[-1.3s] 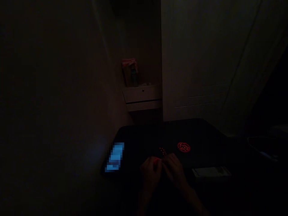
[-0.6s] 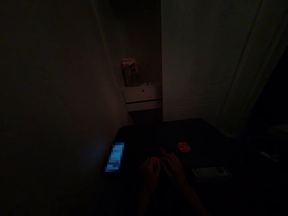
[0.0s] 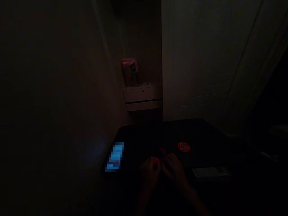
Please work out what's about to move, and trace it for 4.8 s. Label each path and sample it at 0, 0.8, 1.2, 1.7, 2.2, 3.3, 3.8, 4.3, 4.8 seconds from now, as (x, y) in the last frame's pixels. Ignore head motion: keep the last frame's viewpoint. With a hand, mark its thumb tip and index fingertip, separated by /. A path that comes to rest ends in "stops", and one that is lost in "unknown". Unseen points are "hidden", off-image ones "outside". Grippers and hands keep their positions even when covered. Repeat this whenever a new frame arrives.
left hand: (157, 161)/(158, 163) (156, 159)/(158, 156) (157, 159)/(159, 157) stops

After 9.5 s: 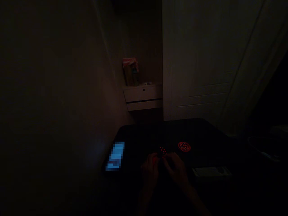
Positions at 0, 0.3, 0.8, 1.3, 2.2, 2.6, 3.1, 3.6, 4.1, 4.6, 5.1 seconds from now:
left hand: (155, 159)/(157, 155) (155, 158)/(157, 154) (158, 159)/(161, 156) (158, 159)/(161, 158) stops
right hand: (165, 159)/(164, 159) (165, 158)/(163, 159) (165, 158)/(163, 159) (165, 158)/(165, 160) (165, 158)/(163, 158) (164, 158)/(165, 160) (166, 158)/(163, 158) (168, 158)/(162, 152) (166, 159)/(162, 154) (168, 159)/(162, 155) (165, 160)/(161, 158)

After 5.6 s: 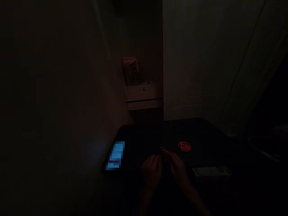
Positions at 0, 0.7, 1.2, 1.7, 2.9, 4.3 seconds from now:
right hand: (169, 159)/(163, 152) (164, 159)/(161, 159) (166, 158)/(162, 154) (172, 150)/(171, 151) (169, 154)/(169, 155) (168, 156)/(166, 157)

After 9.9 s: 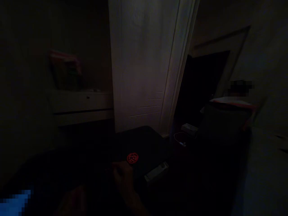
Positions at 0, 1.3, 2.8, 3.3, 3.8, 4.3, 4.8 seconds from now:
left hand: (85, 183)/(82, 179) (78, 193)/(86, 193) (79, 193)/(86, 193) (78, 193)/(86, 193) (80, 190)/(85, 180) (83, 194)/(93, 181) (84, 194)/(93, 185)
right hand: (114, 167)/(110, 164) (111, 168)/(113, 165) (105, 177)/(104, 178) (106, 181)/(101, 181) (104, 181)/(100, 177) (95, 197)/(87, 195) (97, 196)/(92, 198)

